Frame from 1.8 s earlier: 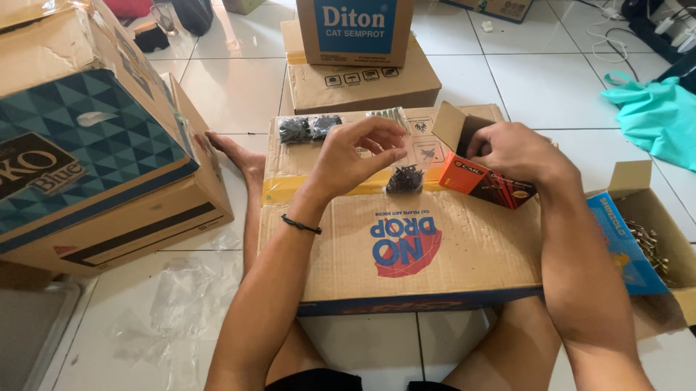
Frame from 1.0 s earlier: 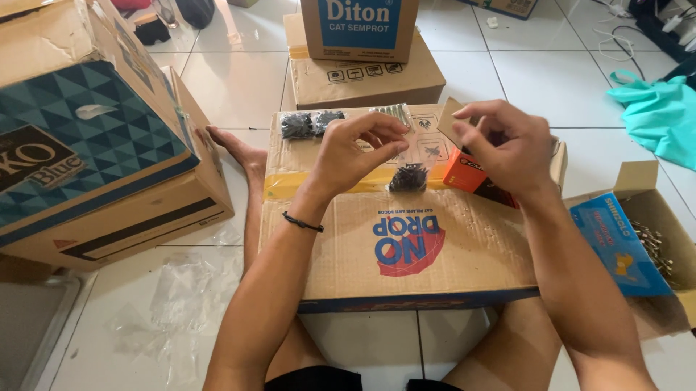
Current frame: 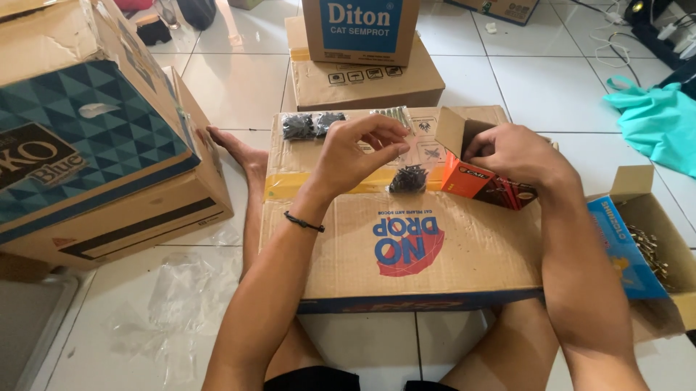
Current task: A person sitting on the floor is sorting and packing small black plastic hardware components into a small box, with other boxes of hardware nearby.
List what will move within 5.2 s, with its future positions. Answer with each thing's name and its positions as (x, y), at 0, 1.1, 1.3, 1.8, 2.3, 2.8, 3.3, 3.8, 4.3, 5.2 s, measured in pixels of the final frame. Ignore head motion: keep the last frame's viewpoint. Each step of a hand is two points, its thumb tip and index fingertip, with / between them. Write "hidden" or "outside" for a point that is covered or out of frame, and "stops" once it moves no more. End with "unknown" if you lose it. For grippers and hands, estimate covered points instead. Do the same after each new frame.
right hand: (471, 164)/(466, 162) (475, 130)/(477, 131) (472, 166)/(464, 167) (469, 173)/(462, 170) (470, 169)/(463, 166) (469, 174)/(465, 172) (470, 168)/(464, 172) (482, 113)/(479, 113) (471, 161)/(463, 161) (468, 171)/(460, 169)

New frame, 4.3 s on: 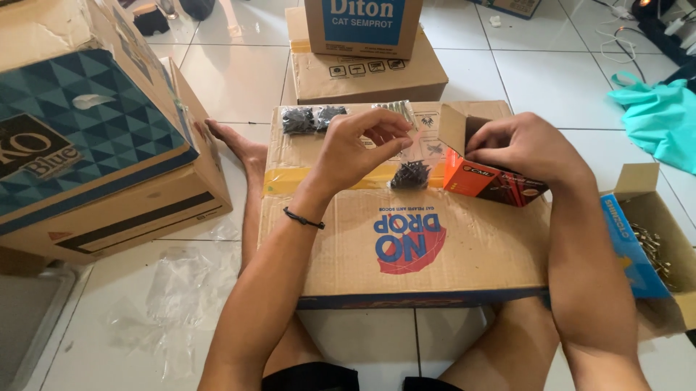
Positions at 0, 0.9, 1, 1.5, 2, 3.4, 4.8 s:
clear plastic bag of black screws: (410, 175) (411, 175) (410, 175) (410, 176) (409, 177) (396, 200) (399, 203)
left hand: (412, 144)/(409, 130) (413, 144)/(411, 131) (413, 144)/(410, 130) (412, 145)/(409, 131) (412, 144)/(412, 129) (398, 222)/(391, 189) (397, 223)/(394, 190)
right hand: (476, 158)/(467, 157) (473, 167)/(464, 166) (474, 167)/(464, 168) (478, 163)/(471, 168) (461, 120)/(468, 109) (470, 233)/(468, 245) (498, 158)/(504, 161)

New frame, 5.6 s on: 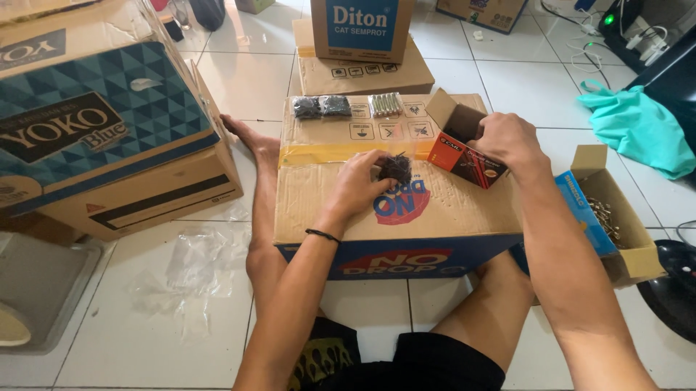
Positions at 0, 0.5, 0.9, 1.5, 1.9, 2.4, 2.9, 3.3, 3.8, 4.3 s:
clear plastic bag of black screws: (395, 169) (395, 169) (395, 168) (391, 169) (393, 171) (394, 170) (388, 163) (392, 158) stops
right hand: (466, 140)/(479, 145) (473, 145)/(473, 146) (470, 142)/(473, 140) (471, 128)/(474, 129) (438, 117)/(439, 121) (460, 127)/(459, 129) (455, 127)/(458, 128) (456, 128)/(462, 130) (459, 133)/(452, 130) (449, 137)/(448, 134)

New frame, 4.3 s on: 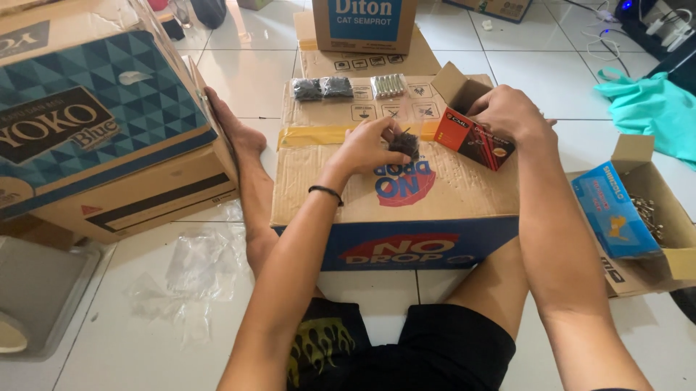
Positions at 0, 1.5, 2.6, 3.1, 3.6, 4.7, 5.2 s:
small red box of black screws: (475, 128) (477, 127) (477, 127) (476, 127) (477, 128) (490, 122) (490, 122)
right hand: (463, 122)/(462, 120) (470, 82)/(472, 84) (456, 114)/(455, 108) (456, 114)/(455, 111) (459, 113)/(457, 110) (440, 89)/(438, 83) (411, 162)/(410, 138)

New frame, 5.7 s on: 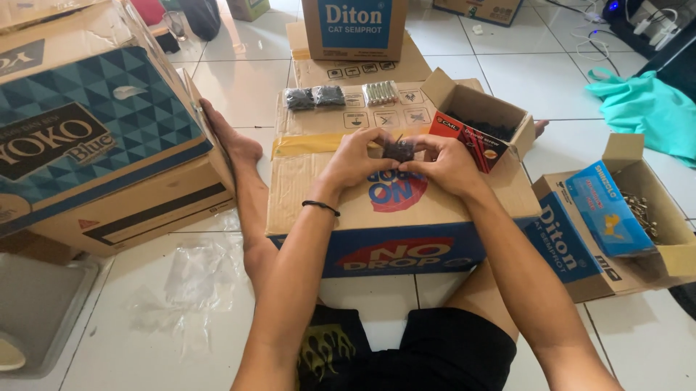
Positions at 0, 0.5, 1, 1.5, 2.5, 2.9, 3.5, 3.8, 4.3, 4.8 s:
left hand: (399, 168)/(396, 145) (398, 164)/(399, 140) (403, 165)/(400, 149) (402, 162)/(400, 149) (405, 155)/(405, 137) (401, 143)/(397, 130) (399, 145)/(399, 132) (397, 162)/(395, 138) (400, 160)/(407, 132) (407, 152)/(403, 141)
right hand: (405, 170)/(402, 143) (405, 169)/(404, 146) (410, 168)/(409, 143) (406, 171)/(405, 145) (409, 157)/(410, 136) (416, 146)/(430, 124) (410, 151)/(413, 130) (403, 159)/(413, 137) (407, 155)/(418, 127) (419, 151)/(442, 105)

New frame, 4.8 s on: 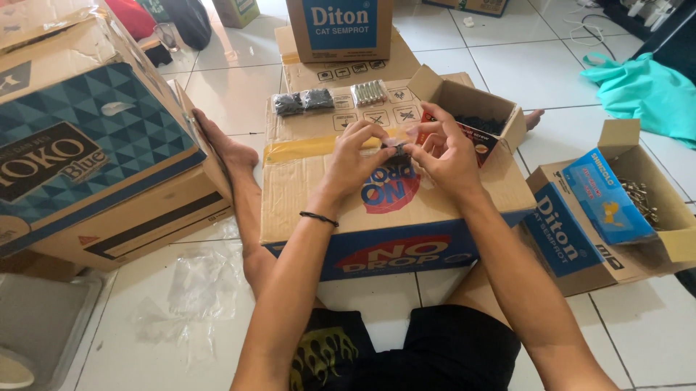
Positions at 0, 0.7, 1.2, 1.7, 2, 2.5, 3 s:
clear plastic bag of black screws: (398, 154) (399, 153) (390, 156) (390, 155) (389, 156) (344, 122) (297, 84)
left hand: (396, 151)/(391, 141) (393, 150)/(391, 145) (384, 140)/(380, 128) (384, 171)/(380, 147) (385, 170)/(381, 147) (350, 136)/(339, 126) (299, 84)/(291, 93)
right hand: (408, 149)/(428, 102) (407, 143)/(407, 136) (408, 143)/(402, 133) (391, 171)/(399, 144) (391, 174)/(399, 144) (396, 160)/(407, 122) (395, 160)/(398, 127)

